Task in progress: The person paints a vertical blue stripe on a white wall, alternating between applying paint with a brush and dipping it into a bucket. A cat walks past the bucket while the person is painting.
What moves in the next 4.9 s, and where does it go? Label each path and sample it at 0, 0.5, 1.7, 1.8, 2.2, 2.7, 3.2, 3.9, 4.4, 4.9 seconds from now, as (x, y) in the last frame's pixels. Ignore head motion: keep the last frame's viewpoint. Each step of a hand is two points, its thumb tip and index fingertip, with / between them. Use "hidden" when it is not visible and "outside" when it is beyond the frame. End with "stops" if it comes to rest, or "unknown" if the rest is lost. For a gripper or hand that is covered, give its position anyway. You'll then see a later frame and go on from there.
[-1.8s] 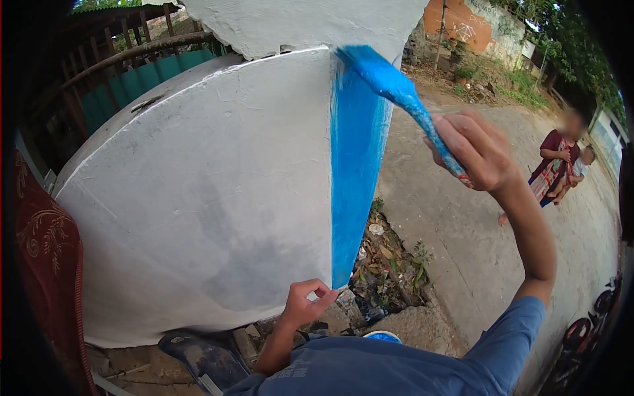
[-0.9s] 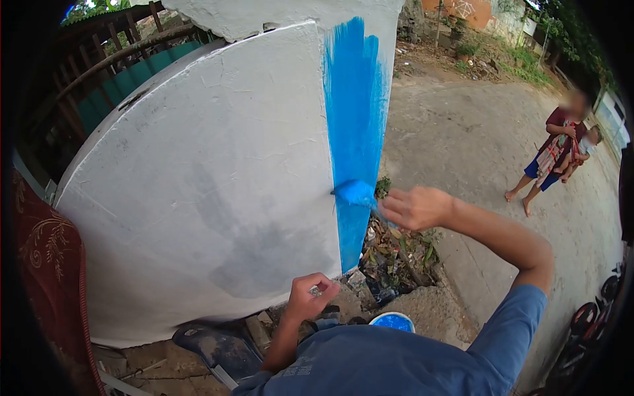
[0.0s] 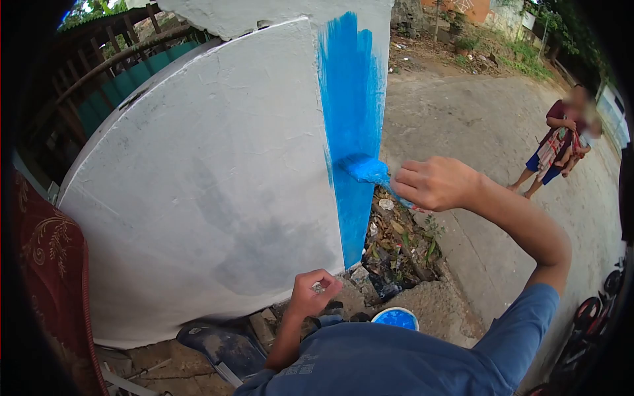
blue paint-covered paintbrush: (378, 174) (368, 150) (400, 141) (404, 127) (428, 45) (399, 179) (424, 83) (405, 158) (416, 120) (397, 148)
left hand: (339, 283)/(334, 286) (337, 279)/(332, 282) (362, 273)/(358, 276) (362, 271)/(358, 274) (357, 257)/(351, 259) (360, 258)/(354, 260) (367, 250)/(361, 253) (376, 251)/(368, 253) (375, 255)/(369, 256) (369, 256)/(363, 258)
right hand: (410, 201)/(404, 187) (400, 173)/(393, 158) (432, 173)/(422, 153) (434, 158)/(427, 138) (458, 101)/(454, 75) (430, 204)/(420, 188) (460, 127)/(449, 99) (435, 189)/(426, 168) (445, 160)/(437, 133) (428, 183)/(420, 166)

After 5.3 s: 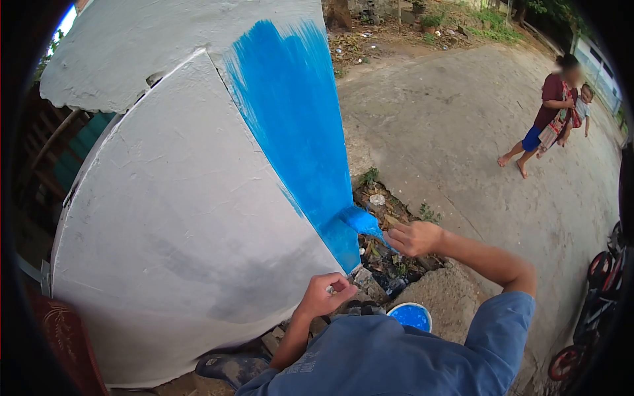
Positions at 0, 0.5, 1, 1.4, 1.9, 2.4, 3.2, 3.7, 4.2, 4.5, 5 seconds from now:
blue paint-covered paintbrush: (371, 227) (382, 152) (348, 145) (351, 187) (324, 148) (307, 25) (337, 168) (302, 20) (323, 140) (341, 187) (308, 27)
right hand: (399, 243)/(389, 232) (428, 192)/(413, 170) (413, 198)/(392, 171) (409, 211)/(405, 196) (384, 161)/(380, 141) (412, 70)/(379, 33) (400, 188)/(388, 168) (395, 64)/(383, 20) (406, 173)/(382, 149) (409, 208)/(397, 186) (408, 77)/(382, 30)

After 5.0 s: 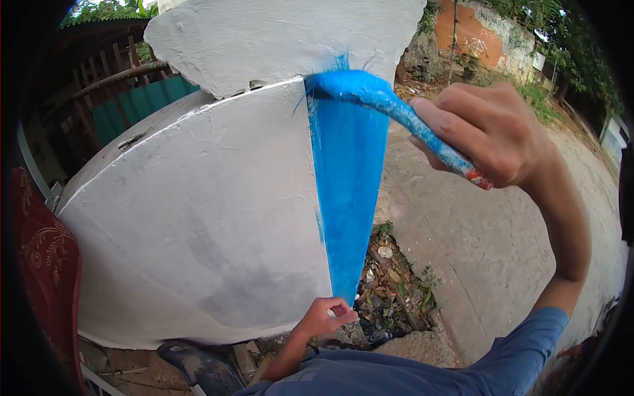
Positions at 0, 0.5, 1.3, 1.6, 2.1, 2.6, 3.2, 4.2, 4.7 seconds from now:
blue paint-covered paintbrush: (384, 99) (367, 138) (420, 103) (423, 100) (412, 199) (437, 90) (416, 189) (427, 342) (393, 332)
left hand: (354, 315)/(350, 315) (355, 315)/(348, 317) (353, 316)/(348, 317) (358, 317)/(349, 319) (357, 322)/(351, 322) (358, 322)/(353, 323) (356, 322)/(353, 321) outside unknown
right hand: (436, 147)/(427, 115) (431, 184)/(416, 154) (454, 145)/(447, 119) (468, 156)/(460, 118) (445, 229)/(435, 204) (480, 134)/(470, 98) (446, 231)/(440, 202) (431, 350)/(410, 351) (409, 344)/(388, 348)

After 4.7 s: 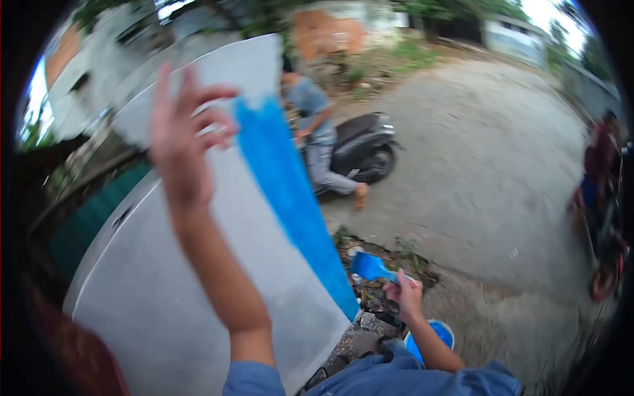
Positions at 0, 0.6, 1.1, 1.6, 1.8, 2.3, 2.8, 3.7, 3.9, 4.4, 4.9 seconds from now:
blue paint-covered paintbrush: (380, 271) (380, 275) (391, 278) (424, 314) (421, 334) (422, 346) (422, 341) (421, 341) (422, 342) (431, 343) (451, 335)
left hand: (181, 72)/(178, 64) (219, 84)/(200, 88) (270, 150)/(267, 134) (380, 318)/(384, 310) (387, 325)/(388, 322) (400, 335)/(400, 334) (406, 336)/(406, 336) (405, 331)/(404, 331) (404, 331)/(403, 331) (402, 320)/(402, 319) (414, 301)/(416, 298)
right hand: (399, 270)/(387, 285) (394, 272)/(383, 290) (402, 275)/(394, 289) (432, 315)/(430, 318) (429, 336)/(427, 339) (424, 349)/(426, 354) (424, 343)/(425, 347) (423, 344)/(424, 347) (423, 345)/(424, 349) (432, 348)/(429, 351) (449, 345)/(446, 347)

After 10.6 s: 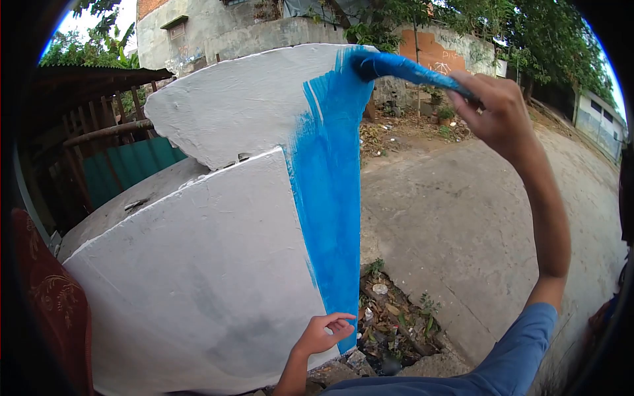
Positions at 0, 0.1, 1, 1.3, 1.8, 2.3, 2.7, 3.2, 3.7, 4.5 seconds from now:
blue paint-covered paintbrush: (411, 71) (429, 61) (374, 201) (356, 113) (371, 115) (381, 127) (428, 40) (407, 114) (417, 60) (384, 226)
right hand: (452, 95)/(451, 88) (462, 89)/(460, 75) (425, 214)/(419, 196) (412, 120)/(417, 114) (424, 143)/(422, 126) (430, 140)/(435, 137) (464, 65)/(458, 49) (449, 135)/(457, 129) (454, 81)/(455, 75) (430, 245)/(421, 223)

